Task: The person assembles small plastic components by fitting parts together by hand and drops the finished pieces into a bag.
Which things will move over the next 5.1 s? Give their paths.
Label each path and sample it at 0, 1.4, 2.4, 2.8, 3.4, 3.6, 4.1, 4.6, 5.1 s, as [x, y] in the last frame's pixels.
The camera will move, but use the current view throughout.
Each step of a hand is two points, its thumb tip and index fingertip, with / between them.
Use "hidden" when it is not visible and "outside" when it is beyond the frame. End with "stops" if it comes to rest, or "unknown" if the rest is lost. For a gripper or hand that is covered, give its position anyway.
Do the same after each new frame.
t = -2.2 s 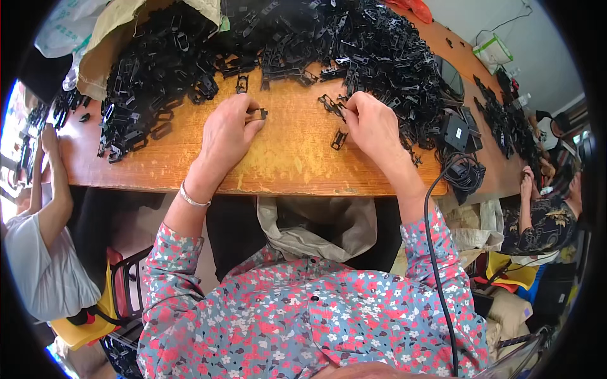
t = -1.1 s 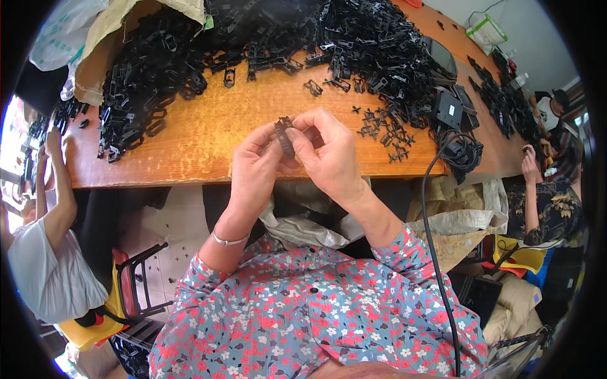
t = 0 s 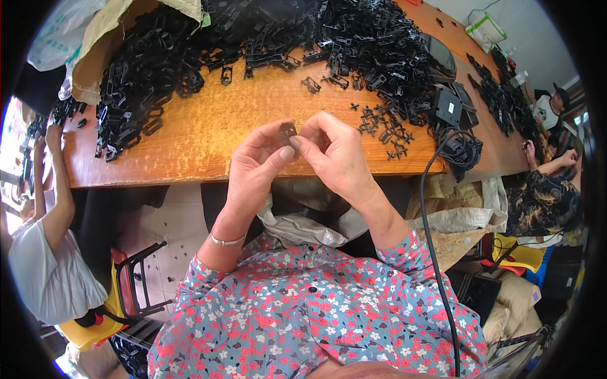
black plastic buckle frame: [287, 133] [297, 164] [303, 158] [304, 166] [294, 187] [291, 194] [307, 213] hidden hidden
black plastic buckle cover: hidden [270, 68] [291, 149] [293, 156] [305, 191] [282, 189] [295, 210] hidden hidden
left hand: [288, 149]/[288, 123] [265, 78]/[269, 61] [297, 161]/[298, 135] [291, 163]/[293, 146] [295, 151]/[327, 160] [268, 139]/[292, 143] [290, 168]/[303, 168] [226, 73]/[218, 66] [229, 88]/[224, 84]
right hand: [295, 142]/[304, 140] [294, 171]/[290, 167] [295, 167]/[309, 154] [291, 177]/[295, 154] [289, 196]/[285, 190] [276, 200]/[271, 194] [295, 219]/[295, 222] [326, 177]/[332, 177] [319, 115]/[329, 116]

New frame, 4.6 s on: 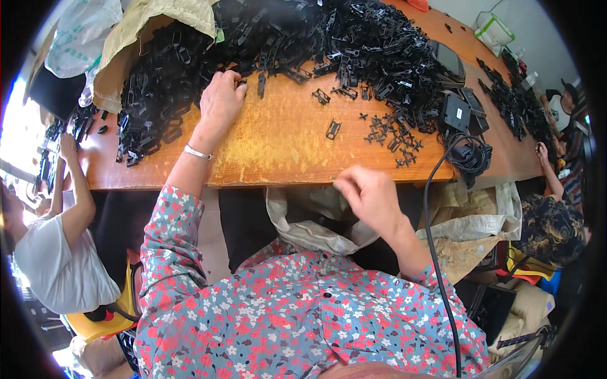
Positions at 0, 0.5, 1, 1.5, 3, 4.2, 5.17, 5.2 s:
black plastic buckle frame: [240, 84] [248, 90] [256, 105] [295, 138] [310, 165] [319, 157] [318, 179] [316, 179]
small black plastic insert: [333, 130] [328, 125] [323, 145] [303, 138] hidden hidden hidden hidden
black plastic buckle cover: [261, 84] [261, 84] [261, 84] [261, 84] [272, 75] [313, 143] [308, 168] [305, 168]
left hand: [244, 85]/[237, 78] [247, 99]/[242, 95] [254, 112]/[248, 100] [291, 147]/[293, 129] [273, 83]/[266, 78] [308, 153]/[309, 136] [302, 175]/[304, 157] [300, 176]/[302, 158]
right hand: [337, 184]/[344, 184] [332, 125]/[341, 126] [329, 142]/[333, 139] [311, 136]/[311, 131] [322, 155]/[308, 166] [319, 159]/[319, 149] [301, 183]/[309, 157] [300, 183]/[307, 157]

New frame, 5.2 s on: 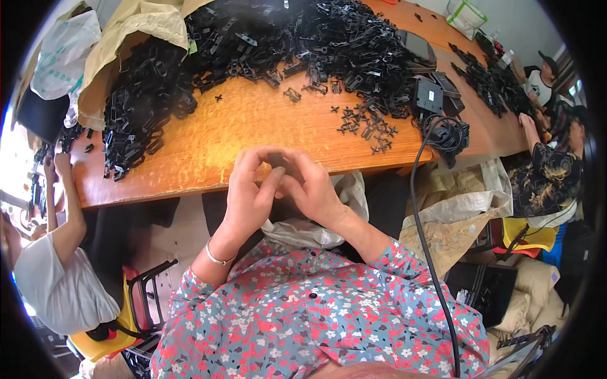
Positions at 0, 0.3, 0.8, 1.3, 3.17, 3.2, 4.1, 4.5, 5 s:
black plastic buckle frame: [288, 171] [276, 186] [284, 204] [288, 217] [308, 218] [308, 218] [312, 218] hidden hidden
black plastic buckle cover: [276, 161] [264, 183] [277, 200] [280, 215] hidden hidden hidden hidden hidden
black plastic buckle frame: hidden hidden hidden hidden [166, 140] [170, 139] [204, 136] [220, 148] [242, 145]
small black plastic insert: hidden hidden hidden hidden hidden hidden hidden [379, 141] [365, 131]
left hand: [275, 171]/[275, 154] [252, 143]/[281, 144] [265, 167]/[291, 171] [262, 172]/[278, 178] [173, 148]/[154, 129] [178, 148]/[160, 126] [210, 142]/[205, 123] [218, 154]/[216, 132] [236, 153]/[233, 128]
right hand: [276, 178]/[280, 153] [273, 192]/[269, 179] [271, 207]/[267, 196] [286, 220]/[286, 224] [319, 223]/[316, 214] [319, 223]/[316, 215] [322, 229]/[319, 220] [371, 165]/[368, 160] [368, 125]/[378, 129]

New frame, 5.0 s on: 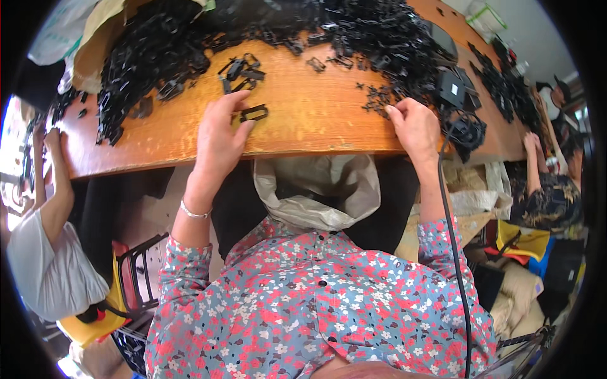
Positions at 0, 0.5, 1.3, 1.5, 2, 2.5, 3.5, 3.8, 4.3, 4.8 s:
black plastic buckle frame: [253, 114] [263, 117] [268, 118] [268, 117] [264, 118] [262, 107] [249, 109] [255, 113] [278, 98] [274, 97]
small black plastic insert: [385, 113] [356, 112] [314, 112] [299, 108] [267, 116] hidden hidden hidden hidden hidden
left hand: [245, 122]/[245, 93] [252, 125]/[260, 95] [257, 126]/[261, 95] [256, 125]/[260, 91] [258, 126]/[258, 92] [257, 109]/[258, 96] [239, 112]/[242, 103] [250, 115]/[255, 107] [260, 77]/[272, 65] [255, 43]/[266, 34]
right hand: [389, 107]/[399, 113] [359, 110]/[364, 109] [319, 110]/[314, 105] [304, 107]/[305, 103] [267, 113]/[269, 106] [264, 104]/[271, 102] [257, 98]/[258, 103] [264, 113]/[265, 115] [282, 100]/[277, 102] [280, 98]/[274, 99]

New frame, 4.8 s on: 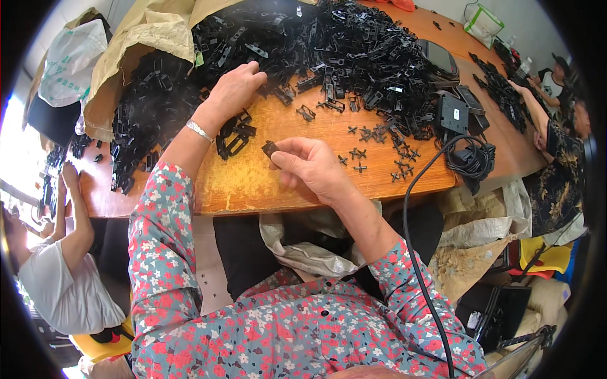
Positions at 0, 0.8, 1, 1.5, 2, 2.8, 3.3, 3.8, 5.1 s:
black plastic buckle frame: [271, 151] [277, 160] [279, 165] [289, 176] [280, 199] [287, 228] [307, 232] hidden hidden
black plastic buckle cover: [263, 89] [261, 146] [264, 149] [278, 164] [267, 194] [276, 221] [295, 229] hidden hidden
black plastic buckle frame: [237, 144] [237, 144] [237, 144] [237, 144] [237, 144] [237, 144] [237, 144] [242, 140] [279, 157]
small black plastic insert: [305, 113] [305, 113] [305, 113] [305, 113] [305, 113] [305, 113] [305, 113] [307, 113] [285, 155]
left hand: [252, 91]/[262, 81] [260, 154]/[266, 135] [266, 163]/[268, 140] [283, 180]/[281, 151] [244, 138]/[294, 140] [261, 170]/[278, 176] [261, 163]/[266, 162] [240, 150]/[237, 144] [275, 164]/[275, 129]
right hand: [273, 155]/[270, 153] [278, 167]/[280, 153] [275, 180]/[280, 167] [283, 183]/[293, 166] [272, 206]/[269, 200] [285, 233]/[282, 230] [322, 234]/[325, 222] [315, 109]/[303, 102] [288, 150]/[289, 146]

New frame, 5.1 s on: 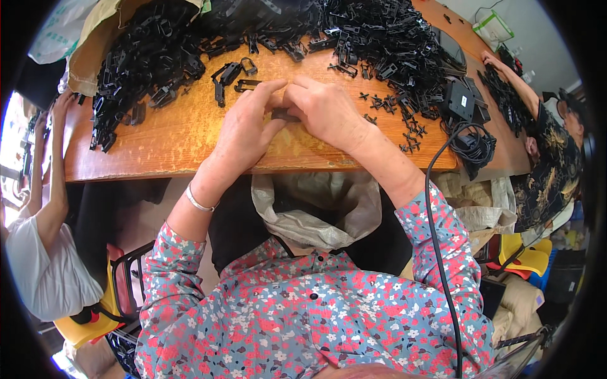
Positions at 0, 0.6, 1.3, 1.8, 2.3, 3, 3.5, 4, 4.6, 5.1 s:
black plastic buckle frame: [283, 115] [307, 111] [327, 141] [338, 113] [312, 127] [321, 141] [323, 176] [303, 198] hidden hidden
small black plastic insert: [290, 113] [309, 110] hidden hidden hidden hidden hidden hidden hidden hidden
black plastic buckle cover: hidden hidden [297, 55] [307, 96] [306, 108] [314, 130] [317, 172] [294, 192] hidden hidden
black plastic buckle frame: [249, 85] [249, 85] [249, 85] [249, 85] [249, 85] [249, 85] [249, 85] [249, 85] [252, 86] [275, 97]
left hand: [277, 122]/[282, 83] [295, 110]/[299, 108] [285, 56]/[296, 49] [304, 98]/[304, 81] [305, 124]/[303, 97] [309, 127]/[310, 111] [327, 131]/[353, 147] [299, 130]/[308, 137] [253, 89]/[254, 79] [270, 103]/[268, 98]
right hand: [293, 108]/[295, 103] [316, 120]/[312, 106] [334, 137]/[321, 131] [339, 122]/[331, 111] [312, 143]/[318, 128] [308, 150]/[309, 134] [302, 174]/[296, 165] [299, 206]/[298, 203] [332, 177]/[339, 167] [350, 71]/[354, 73]

